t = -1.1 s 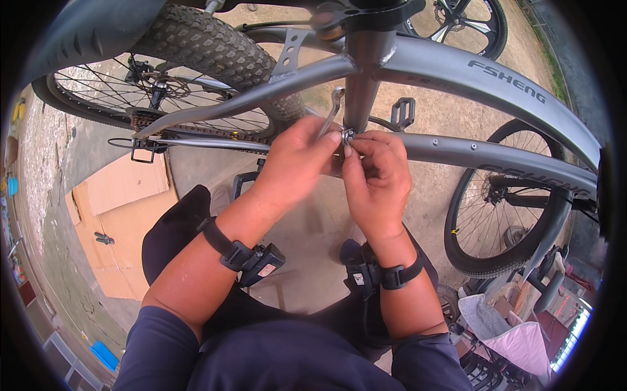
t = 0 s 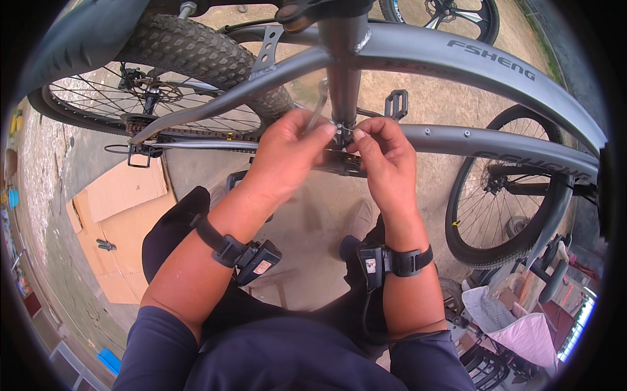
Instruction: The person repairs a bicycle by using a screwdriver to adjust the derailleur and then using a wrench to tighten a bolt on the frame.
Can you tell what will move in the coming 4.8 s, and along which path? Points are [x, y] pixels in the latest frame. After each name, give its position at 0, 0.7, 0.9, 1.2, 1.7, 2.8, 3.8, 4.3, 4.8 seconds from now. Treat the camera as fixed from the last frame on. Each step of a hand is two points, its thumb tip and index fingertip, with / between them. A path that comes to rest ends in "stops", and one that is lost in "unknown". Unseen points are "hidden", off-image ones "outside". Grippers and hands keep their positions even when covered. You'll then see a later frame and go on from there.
silver offset wrench: [315, 115] [315, 118] [314, 118] [314, 120] [312, 119] [310, 119] [307, 119] stops
thin steel derailleur cable: [351, 131] [359, 126] [357, 120] [353, 119] [348, 118] stops
right hand: [358, 134]/[356, 131] [365, 131]/[362, 127] [363, 122]/[359, 117] [361, 119]/[355, 113] [357, 118]/[352, 112] stops

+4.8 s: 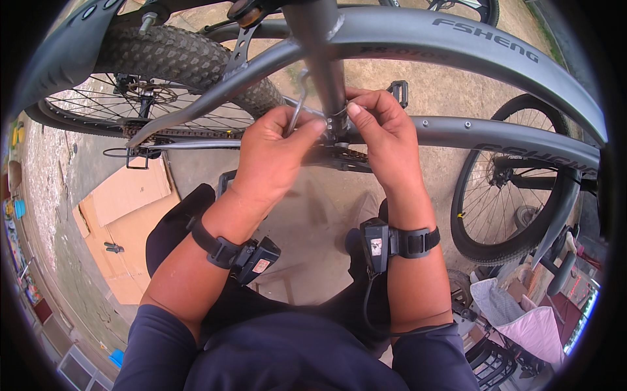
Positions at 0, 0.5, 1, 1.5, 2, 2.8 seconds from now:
thin steel derailleur cable: [342, 109] [341, 115] [325, 121] [329, 137] [329, 139] [333, 140]
right hand: [351, 108]/[346, 101] [351, 114]/[349, 111] [333, 124]/[330, 122] [336, 146]/[334, 139] [341, 150]/[340, 144] [340, 149]/[342, 149]

